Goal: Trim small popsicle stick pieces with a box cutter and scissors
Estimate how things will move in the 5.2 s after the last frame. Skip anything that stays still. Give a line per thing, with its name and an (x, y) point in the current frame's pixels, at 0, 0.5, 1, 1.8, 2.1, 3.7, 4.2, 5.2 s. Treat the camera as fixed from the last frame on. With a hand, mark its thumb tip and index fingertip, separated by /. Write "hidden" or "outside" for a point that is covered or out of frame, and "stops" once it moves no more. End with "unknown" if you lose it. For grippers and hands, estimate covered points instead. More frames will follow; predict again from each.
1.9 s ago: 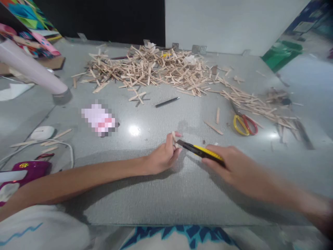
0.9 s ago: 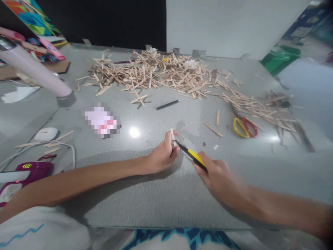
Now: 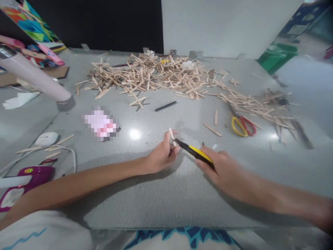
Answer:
yellow and black box cutter: (199, 154) (203, 151) (192, 155) (200, 152) (207, 145) (198, 154) stops
small popsicle stick piece: (172, 137) (173, 139) (170, 136) (175, 134) (180, 136) hidden hidden hidden
right hand: (197, 157)/(197, 159) (192, 161)/(194, 167) (192, 158)/(193, 158) (195, 154)/(197, 160) (199, 151)/(209, 160) unknown

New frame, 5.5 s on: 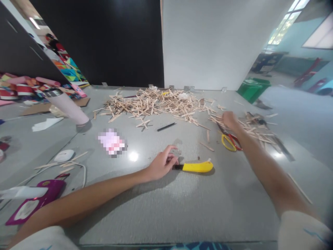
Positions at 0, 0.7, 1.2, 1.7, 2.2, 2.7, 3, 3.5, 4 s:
yellow and black box cutter: (195, 167) (195, 167) (195, 167) (191, 168) (204, 150) (215, 135) stops
wooden popsicle stick: hidden (178, 147) (169, 145) (167, 140) (169, 141) (170, 142) (174, 149) (181, 165) (179, 166)
black pen: (166, 126) (166, 126) (166, 126) (166, 126) (166, 126) (167, 127) (181, 123) (197, 145) (196, 150)
left hand: (178, 157)/(178, 152) (179, 155)/(176, 144) (172, 145)/(172, 142) (170, 142)/(170, 136) (172, 144)/(172, 141) (172, 143)/(173, 142) (176, 154)/(174, 156) (177, 170)/(174, 171) (179, 177)/(182, 170)

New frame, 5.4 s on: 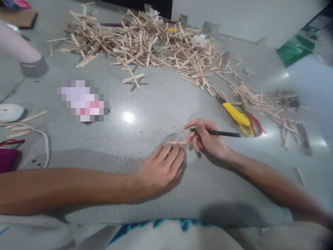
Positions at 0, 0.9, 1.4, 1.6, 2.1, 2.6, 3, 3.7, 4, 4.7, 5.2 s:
wooden popsicle stick: (177, 143) (183, 139) (182, 142) stops
black pen: (216, 133) (225, 134) (220, 138) (218, 136) (212, 133) stops
left hand: (181, 166)/(183, 150) (178, 161)/(184, 149) (185, 152)/(183, 132) (185, 152)/(183, 132) (184, 152)/(184, 126) (184, 152)/(185, 126) (177, 144)/(179, 118) (186, 155)/(184, 134) stops
right hand: (190, 123)/(185, 131) (187, 127)/(193, 134) (181, 130)/(193, 141) (181, 130)/(193, 141) (181, 130)/(194, 140) (181, 131)/(196, 140) (181, 130)/(196, 140) (183, 132)/(196, 140) (183, 132)/(196, 140) (183, 132)/(196, 141) (181, 133)/(193, 141)

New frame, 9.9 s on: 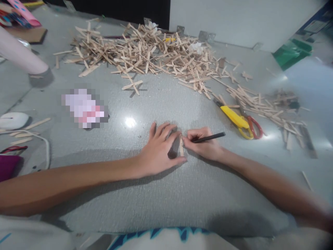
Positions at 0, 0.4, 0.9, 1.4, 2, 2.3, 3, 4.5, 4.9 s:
yellow and black box cutter: (233, 117) (233, 117) (233, 117) (233, 117) (233, 117) (233, 117) (232, 117) (227, 151) (227, 151)
wooden popsicle stick: (182, 147) (182, 148) (182, 148) (182, 148) (182, 149) (181, 148) (181, 148) (188, 144) (188, 144)
black pen: (206, 138) (206, 139) (206, 138) (206, 139) (211, 131) (209, 130) (188, 92) stops
left hand: (186, 160)/(183, 135) (186, 160)/(184, 135) (186, 160)/(183, 135) (186, 160)/(182, 135) (183, 149)/(182, 136) (167, 135)/(178, 130) (166, 141)/(177, 139) (173, 153)/(192, 148) (173, 153)/(190, 149)
right hand: (182, 139)/(197, 144) (182, 140)/(197, 144) (182, 138)/(197, 145) (181, 140)/(196, 145) (182, 131)/(195, 141) (187, 125)/(191, 121) (230, 120)/(229, 116) (190, 140)/(192, 145) (190, 140)/(191, 145)

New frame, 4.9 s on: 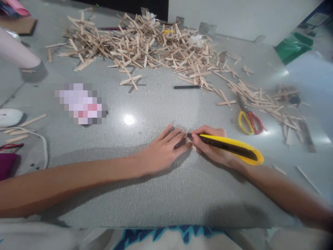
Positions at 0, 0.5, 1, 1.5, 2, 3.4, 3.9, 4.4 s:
yellow and black box cutter: (229, 147) (228, 149) (228, 153) (230, 153) (232, 154) (227, 149) (228, 151) (228, 155)
left hand: (173, 149)/(191, 145) (180, 155)/(196, 147) (186, 171)/(195, 147) (184, 166)/(194, 147) (183, 164)/(193, 147) stops
right hand: (190, 136)/(192, 140) (192, 136)/(193, 143) (193, 136)/(196, 145) (193, 137)/(198, 146) (195, 137)/(200, 148) (192, 135)/(195, 144) (192, 136)/(196, 145) (193, 138)/(197, 147)

